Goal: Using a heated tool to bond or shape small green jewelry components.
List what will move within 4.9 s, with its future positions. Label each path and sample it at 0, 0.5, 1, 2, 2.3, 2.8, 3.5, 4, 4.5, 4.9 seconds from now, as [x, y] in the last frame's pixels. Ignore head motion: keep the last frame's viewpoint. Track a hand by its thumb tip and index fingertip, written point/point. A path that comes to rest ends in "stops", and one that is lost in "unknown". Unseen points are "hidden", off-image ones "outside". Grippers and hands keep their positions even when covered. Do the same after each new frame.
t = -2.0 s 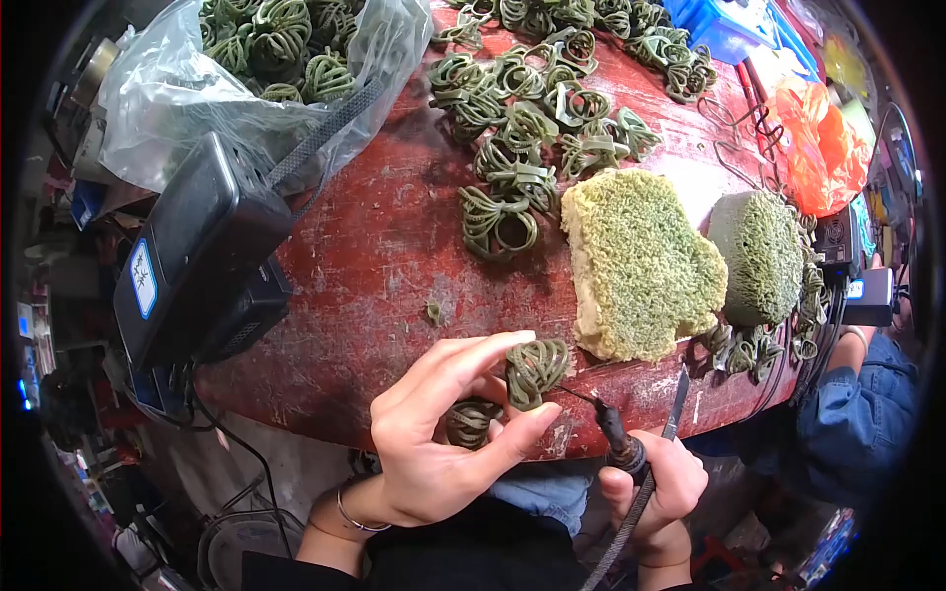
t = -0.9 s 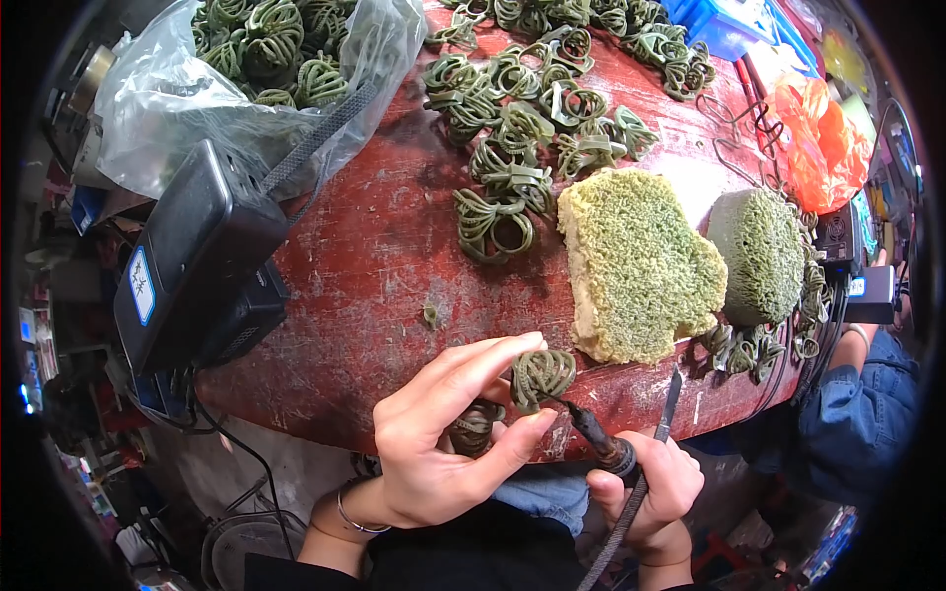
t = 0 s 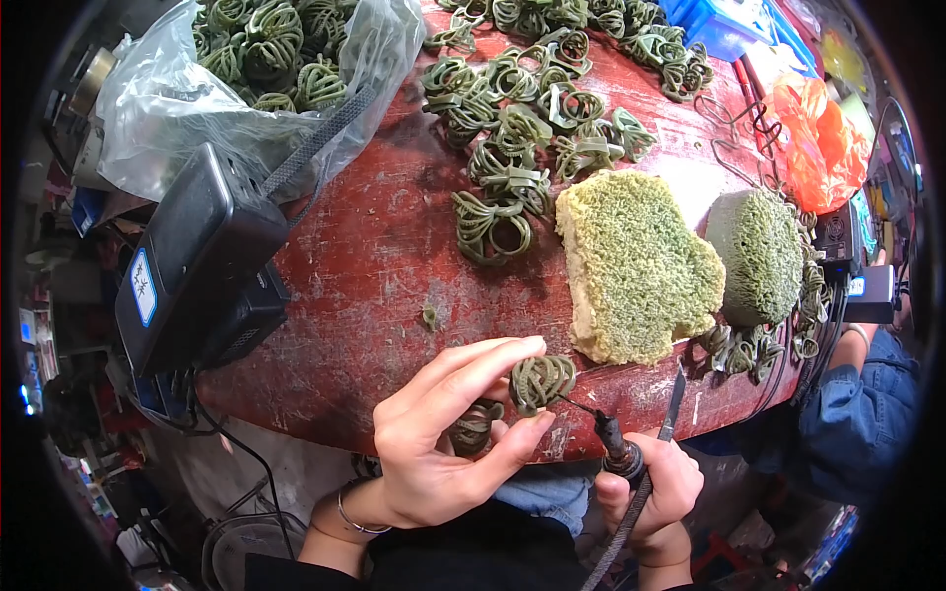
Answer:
black heated wax pen: [618, 449] [646, 440] [724, 425] [842, 346] [817, 323] [681, 394] [706, 457] [719, 442] [708, 442] [712, 443]
slim metal file: [646, 485] [659, 479] [693, 496] [803, 411] [780, 390] [675, 464] [673, 511] [681, 504] stops
green wax openwork ring: [541, 381] [544, 397] [609, 456] [796, 338] hidden hidden hidden hidden hidden hidden
green wax openwork ring: [475, 225] [475, 225] [475, 225] [475, 225] [475, 225] [505, 248] [617, 448] [613, 454] [610, 444] [617, 440]
green wax openwork ring: [473, 427] [474, 430] [501, 435] [555, 442] [512, 438] [513, 448] [514, 464] [529, 480] [522, 465] [530, 468]
left hand: [541, 418]/[528, 343] [554, 426]/[543, 352] [614, 495]/[609, 414] [597, 423]/[625, 402] [549, 415]/[590, 389] [509, 311]/[508, 258] [604, 482]/[594, 406] [618, 500]/[626, 402] [613, 484]/[613, 396] [608, 487]/[613, 380]
right hand: [572, 475]/[618, 438] [593, 472]/[621, 441] [638, 439]/[648, 410] [822, 344]/[813, 351] [790, 330]/[791, 330] [630, 411]/[646, 399] [604, 464]/[633, 432] [620, 456]/[641, 425] [609, 457]/[618, 433] [622, 455]/[629, 438]

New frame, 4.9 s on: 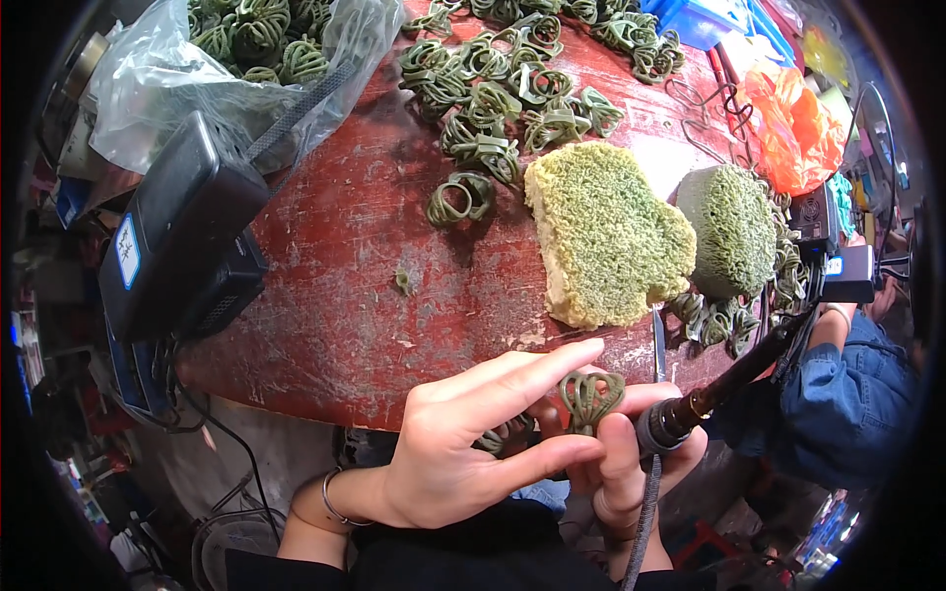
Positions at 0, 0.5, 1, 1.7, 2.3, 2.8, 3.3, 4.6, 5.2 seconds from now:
black heated wax pen: [690, 408] [685, 410] [594, 416] [574, 419] [575, 419] [576, 419] [665, 372] [592, 414] [640, 406]
slim metal file: [655, 470] [652, 471] [622, 466] [613, 466] [613, 465] [614, 464] [664, 446] [627, 463] [647, 461]
green wax openwork ring: [590, 399] [586, 398] [502, 346] [492, 341] [490, 341] [492, 340] [490, 341] hidden [490, 340]
green wax openwork ring: [504, 434] [504, 432] [439, 395] [434, 393] [432, 394] [433, 393] [433, 395] hidden [434, 393]
left hand: [586, 456]/[584, 343] [583, 443]/[587, 342] [518, 383]/[503, 305] [503, 377]/[486, 300] stops
right hand: [598, 421]/[604, 405] [580, 427]/[589, 409] [546, 444]/[593, 408] [535, 445]/[588, 415] [536, 443]/[589, 416] [535, 444]/[588, 413] [622, 393]/[654, 382] [549, 440]/[600, 413] [585, 430]/[626, 407]

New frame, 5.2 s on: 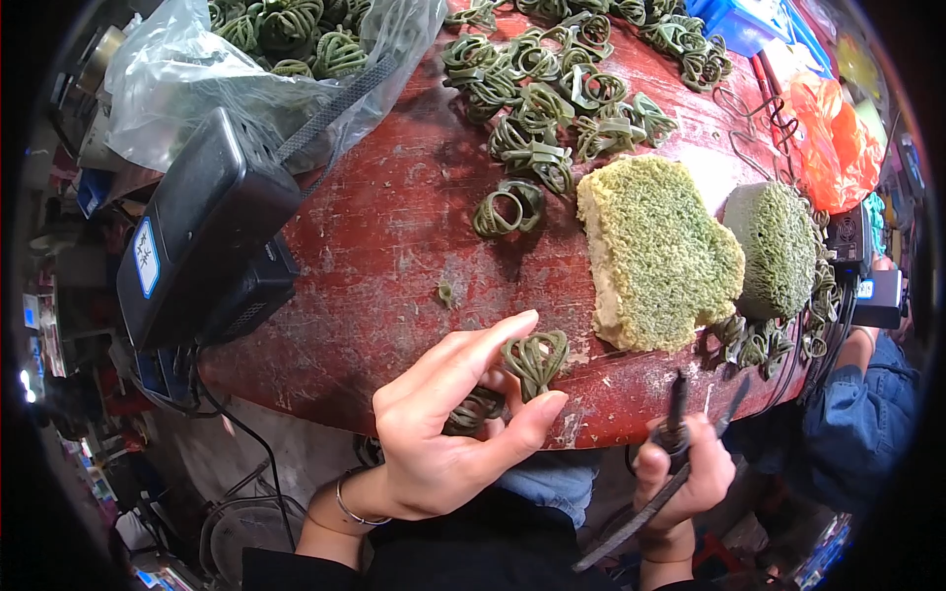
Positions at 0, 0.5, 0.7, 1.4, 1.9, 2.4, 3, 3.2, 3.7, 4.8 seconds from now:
black heated wax pen: [673, 426] [700, 389] [700, 415] [657, 428] [678, 437] [667, 442] [614, 438] [611, 438] [609, 437] [622, 431]
slim metal file: [674, 482] [698, 464] [695, 479] [665, 483] [657, 489] [657, 500] [643, 489] [642, 487] [641, 486] [650, 482]
green wax openwork ring: [535, 361] [541, 364] [543, 367] [530, 373] [563, 414] [569, 407] [534, 371] stops
green wax openwork ring: [473, 411] [474, 412] [475, 414] [472, 418] [489, 437] [488, 435] [460, 409] stops
left hand: [551, 396]/[528, 313] [541, 402]/[525, 315] [533, 396]/[531, 318] [545, 414]/[532, 323] [546, 432]/[576, 365] [542, 423]/[568, 365] [508, 382]/[524, 326] [506, 383]/[519, 331] [508, 385]/[521, 333] [514, 393]/[506, 340]
right hand: [618, 448]/[658, 425] [667, 415]/[690, 416] [661, 443]/[679, 424] [621, 466]/[634, 430] [574, 460]/[602, 416] [583, 469]/[624, 420] [571, 461]/[618, 437] [568, 460]/[617, 436] [568, 457]/[619, 436] [573, 455]/[626, 430]

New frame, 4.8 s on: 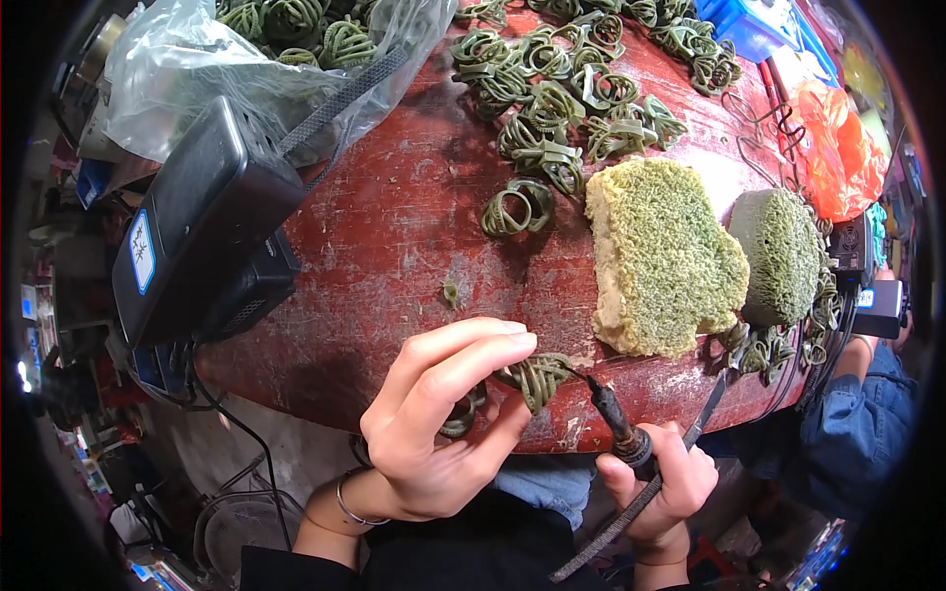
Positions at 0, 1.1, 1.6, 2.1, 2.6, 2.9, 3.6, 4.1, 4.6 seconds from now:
black heated wax pen: [625, 436] [612, 446] [611, 441] [659, 436] [691, 420] [706, 444] [725, 426] [708, 446] [701, 421]
slim metal file: [652, 488] [651, 489] [648, 487] [667, 488] [642, 502] [651, 513] [683, 501] [677, 532] [693, 496]
green wax openwork ring: [538, 377] [536, 377] [533, 377] [547, 377] [588, 415] [600, 440] [606, 446] [602, 475] [578, 409]
green wax openwork ring: [461, 412] [466, 410] [465, 409] [472, 419] [505, 457] [513, 463] [527, 487] [521, 488] [501, 438]
left hand: [519, 396]/[514, 343] [518, 395]/[519, 332] [514, 391]/[521, 330] [521, 395]/[533, 333] [576, 443]/[586, 394] [583, 500]/[599, 387] [592, 476]/[630, 418] [596, 525]/[629, 457] [571, 450]/[584, 373]
right hand: [575, 459]/[629, 435] [570, 470]/[622, 441] [568, 467]/[619, 438] [602, 475]/[624, 429] [594, 428]/[628, 393] [606, 439]/[646, 398] [631, 440]/[649, 409] [623, 469]/[625, 451] [667, 442]/[682, 434]

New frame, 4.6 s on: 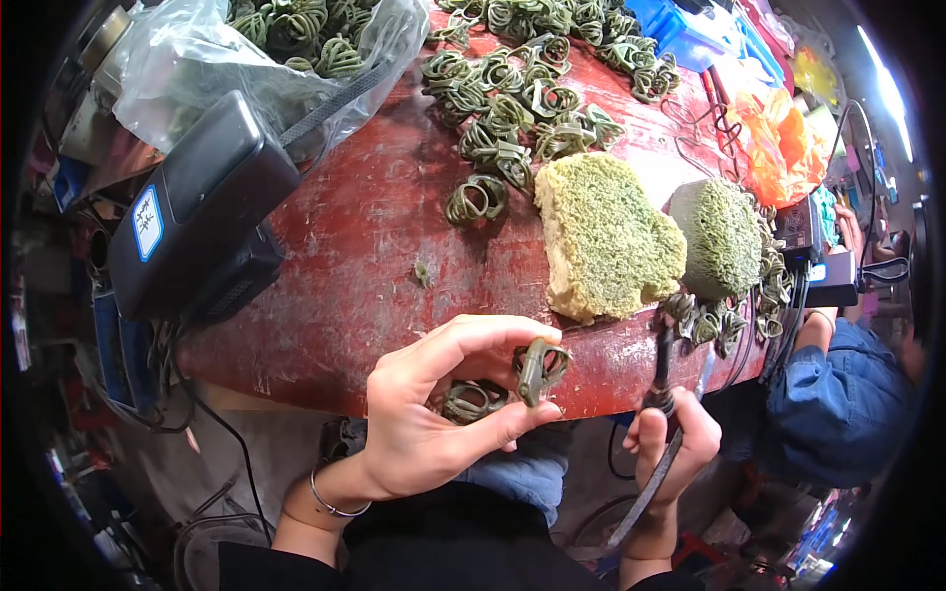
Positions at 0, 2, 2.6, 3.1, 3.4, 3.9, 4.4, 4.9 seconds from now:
black heated wax pen: [661, 390] [611, 406] [668, 397] [606, 409] [630, 404] [709, 337] [708, 345] [601, 412]
slim metal file: [665, 461] [646, 452] [680, 450] [641, 454] [651, 453] [701, 406] [700, 416] [628, 460]
green wax openwork ring: [540, 368] [522, 347] [520, 348] [522, 351] [518, 349] [496, 353] [492, 351] [519, 355]
green wax openwork ring: [473, 400] [463, 384] [462, 387] [463, 385] [460, 383] [450, 380] [452, 379] [468, 386]
left hand: [538, 409]/[541, 334] [528, 385]/[513, 306] [528, 383]/[510, 306] [528, 388]/[511, 309] [529, 387]/[510, 308] [519, 384]/[481, 314] [519, 381]/[482, 315] [532, 382]/[498, 320]
right hand: [631, 410]/[644, 407] [578, 434]/[621, 403] [638, 413]/[656, 400] [574, 434]/[615, 406] [593, 429]/[622, 407] [688, 355]/[702, 358] [680, 366]/[692, 374] [567, 437]/[594, 419]

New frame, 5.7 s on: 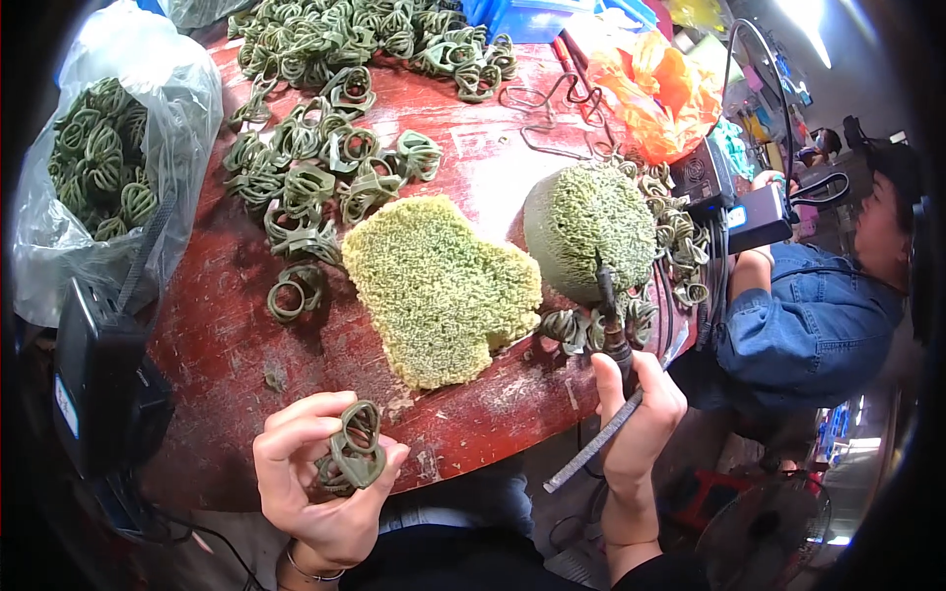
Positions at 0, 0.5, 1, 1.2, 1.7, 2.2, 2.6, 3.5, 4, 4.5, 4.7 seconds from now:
black heated wax pen: [613, 331] [607, 324] [609, 323] [612, 323] [592, 411] [501, 448] [505, 445] stops
slim metal file: [627, 409] [620, 405] [620, 405] [620, 405] [612, 473] [547, 494] [550, 491] stops
green wax openwork ring: [359, 440] [354, 440] [357, 439] [361, 440] [382, 439] [376, 442] [385, 441] stops
green wax openwork ring: [328, 476] [326, 477] [328, 475] [332, 475] [347, 474] stops
right hand: [591, 362]/[615, 364] [585, 356]/[610, 355] [600, 349]/[610, 358] [603, 348]/[612, 360] [560, 438]/[574, 421] [472, 482]/[505, 454] stops

